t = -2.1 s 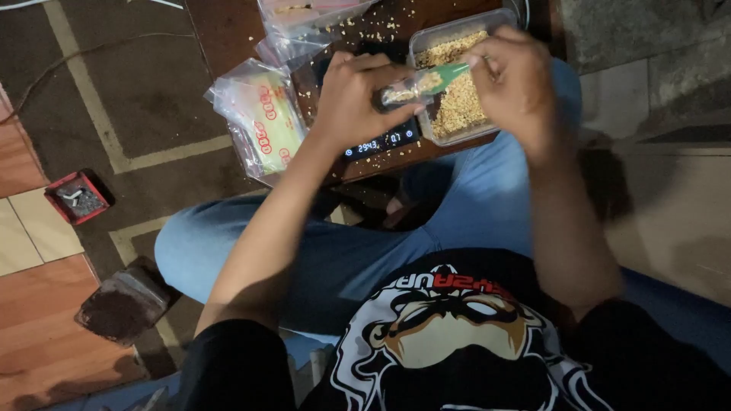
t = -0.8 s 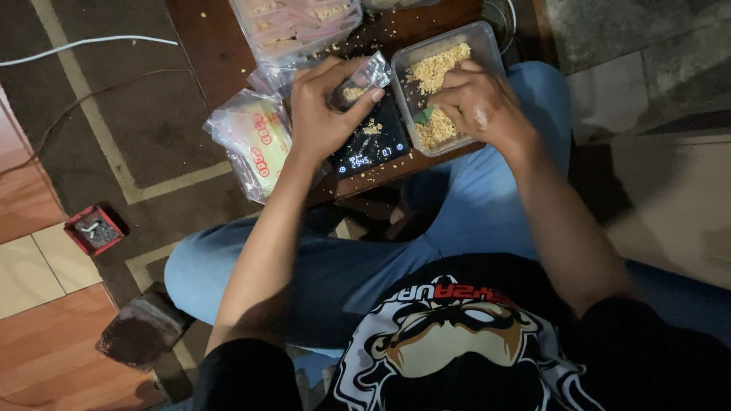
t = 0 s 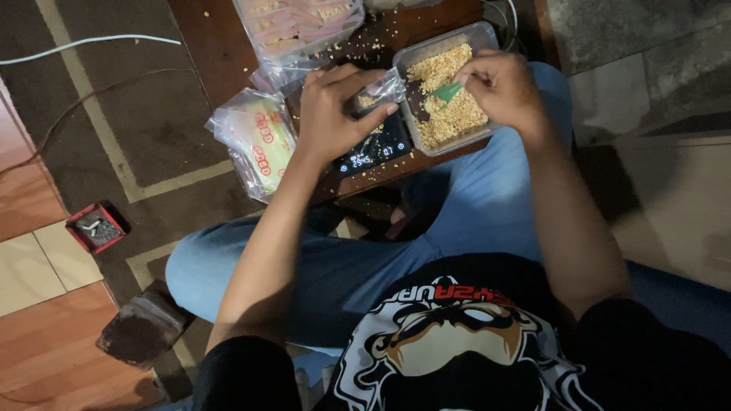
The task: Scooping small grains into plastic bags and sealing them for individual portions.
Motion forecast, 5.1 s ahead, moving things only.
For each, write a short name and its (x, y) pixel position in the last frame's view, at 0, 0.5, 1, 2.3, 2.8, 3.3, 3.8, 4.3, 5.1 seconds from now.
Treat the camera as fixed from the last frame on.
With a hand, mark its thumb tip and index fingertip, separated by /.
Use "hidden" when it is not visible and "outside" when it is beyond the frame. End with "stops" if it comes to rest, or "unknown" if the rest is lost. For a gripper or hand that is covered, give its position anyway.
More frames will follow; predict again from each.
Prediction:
green plastic spoon: (449, 91) (431, 82) (428, 64) (440, 108) (440, 91) (414, 91) (421, 72) (431, 120) (441, 80)
small zip bag of grains: (377, 95) (393, 104) (376, 88) (377, 91) (394, 109) (382, 103) (370, 85) (377, 86) (397, 103)
left hand: (397, 104)/(387, 73) (410, 119)/(401, 91) (392, 93)/(381, 65) (395, 101)/(385, 70) (410, 124)/(386, 113) (401, 109)/(391, 83) (385, 89)/(372, 62) (390, 93)/(377, 68) (414, 112)/(399, 90)
right hand: (462, 79)/(453, 79) (452, 69)/(441, 68) (462, 49)/(451, 45) (455, 93)/(445, 94) (459, 75)/(452, 74) (437, 79)/(429, 80) (437, 67)/(425, 64) (438, 110)/(438, 118) (460, 65)/(453, 66)

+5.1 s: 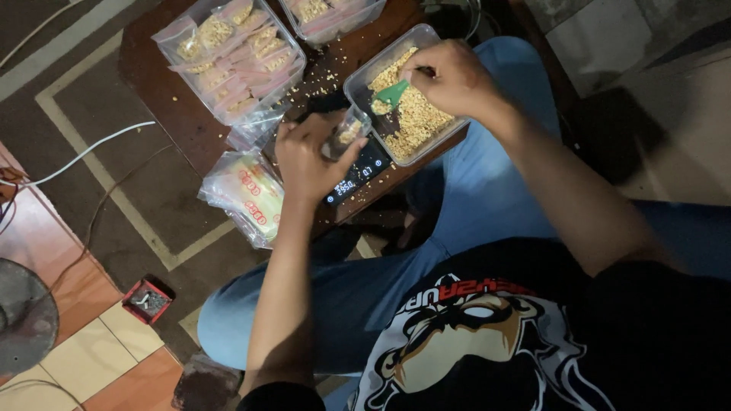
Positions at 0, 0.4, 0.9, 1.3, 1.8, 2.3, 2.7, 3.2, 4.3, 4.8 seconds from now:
green plastic spoon: (393, 92) (354, 120) (398, 115) (388, 131) (376, 83) (394, 130) (403, 122) (409, 108) (391, 93) (401, 127)
small zip bag of grains: (348, 131) (341, 133) (298, 123) (301, 119) (306, 118) (311, 120) (322, 115) (339, 129) stops
left hand: (364, 136)/(349, 118) (359, 133)/(341, 113) (294, 119)/(286, 102) (302, 119)/(288, 98) (309, 119)/(297, 95) (321, 120)/(306, 99) (331, 122)/(314, 97) (355, 132)/(342, 111) (346, 125)/(328, 102) (351, 125)/(333, 104)
right hand: (406, 74)/(401, 76) (362, 108)/(361, 103) (407, 87)/(427, 110) (397, 103)/(410, 115) (387, 78)/(383, 72) (397, 122)/(401, 128) (410, 109)/(402, 112) (416, 95)/(409, 95) (411, 75)/(401, 76) (412, 109)/(420, 124)

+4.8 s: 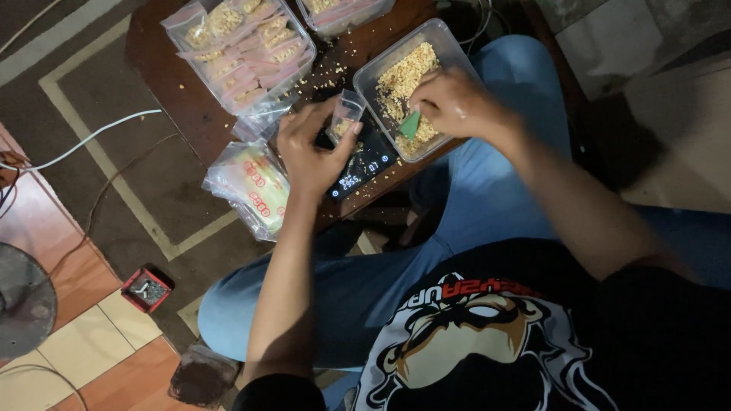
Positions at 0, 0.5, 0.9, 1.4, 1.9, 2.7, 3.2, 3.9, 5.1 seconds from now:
green plastic spoon: (410, 123) (400, 101) (394, 86) (408, 134) (413, 115) (361, 119) (397, 129) (411, 109) (399, 138)
small zip bag of grains: (345, 119) (365, 135) (354, 125) (349, 124) (352, 125) (345, 134) stops
left hand: (360, 120)/(343, 97) (385, 137)/(368, 116) (371, 126)/(354, 104) (365, 124)/(348, 103) (370, 126)/(354, 103) (357, 141)/(349, 111) (353, 135)/(343, 108) (357, 141)/(349, 114) (358, 141)/(346, 113)
right hand: (422, 105)/(429, 121) (417, 82)/(410, 80) (422, 65)/(410, 70) (416, 123)/(413, 130) (425, 100)/(414, 102) (373, 101)/(359, 104) (401, 114)/(400, 117) (421, 95)/(414, 96) (401, 125)/(394, 129)

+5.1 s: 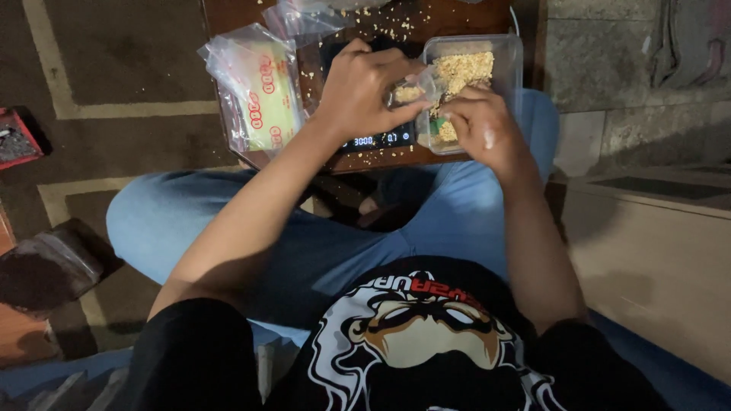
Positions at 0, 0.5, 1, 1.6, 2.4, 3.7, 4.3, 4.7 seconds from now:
green plastic spoon: (437, 123) (461, 106) (434, 92) (436, 127) (468, 86) (459, 116) (460, 82) (440, 118)
right hand: (447, 112)/(438, 112) (475, 96)/(468, 94) (456, 86)/(444, 82) (450, 114)/(438, 112) (489, 77)/(482, 70) (478, 108)/(469, 105) (504, 86)/(484, 81) (458, 114)/(449, 117)

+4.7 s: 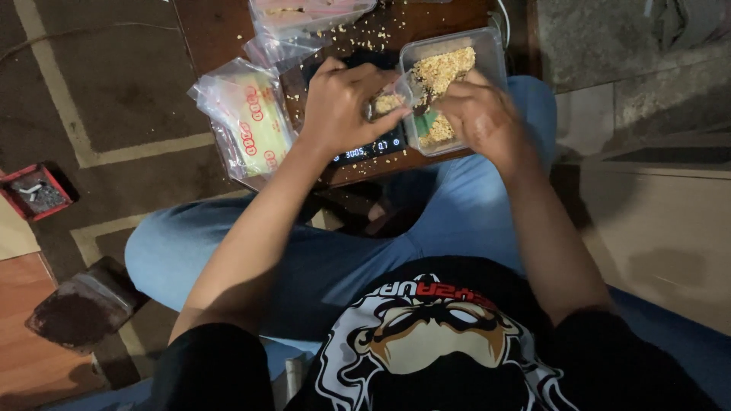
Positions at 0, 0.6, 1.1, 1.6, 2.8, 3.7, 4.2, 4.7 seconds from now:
green plastic spoon: (425, 120) (440, 99) (425, 113) (431, 130) (449, 63) (454, 97) (453, 108) (410, 100)
small zip bag of grains: (392, 99) (392, 100) (392, 97) (393, 98) (377, 92) (383, 98) (378, 104) (384, 79)
left hand: (411, 109)/(399, 78) (412, 109)/(400, 80) (412, 106)/(400, 78) (410, 109)/(400, 81) (389, 108)/(363, 90) (394, 125)/(382, 68) (390, 104)/(395, 81) (373, 62)/(367, 66)
right hand: (442, 113)/(434, 117) (464, 85)/(453, 91) (444, 103)/(432, 106) (445, 116)/(433, 114) (489, 63)/(470, 54) (471, 89)/(468, 85) (475, 101)/(468, 102) (421, 90)/(420, 46)

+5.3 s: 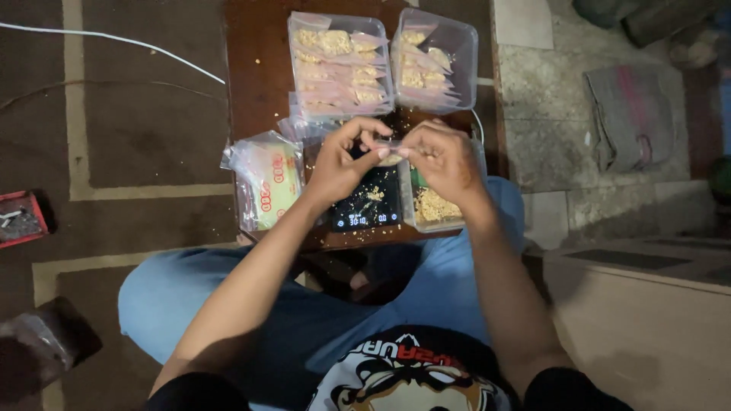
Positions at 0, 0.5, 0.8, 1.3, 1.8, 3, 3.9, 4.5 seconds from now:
small zip bag of grains: (389, 154) (446, 53) (460, 13) (433, 48) (428, 47) hidden hidden hidden
left hand: (391, 154)/(391, 131) (342, 106)/(340, 91) (338, 103)/(341, 98) (334, 99)/(343, 101) (331, 98)/(340, 98) (224, 66)/(237, 69) (241, 74)/(253, 75) (377, 139)/(376, 131)
right hand: (402, 150)/(401, 153) (467, 37)/(462, 44) outside/(477, 5) (435, 62)/(437, 41) (438, 28)/(428, 48) (300, 128)/(292, 144) (296, 146)/(304, 138) (395, 148)/(389, 143)

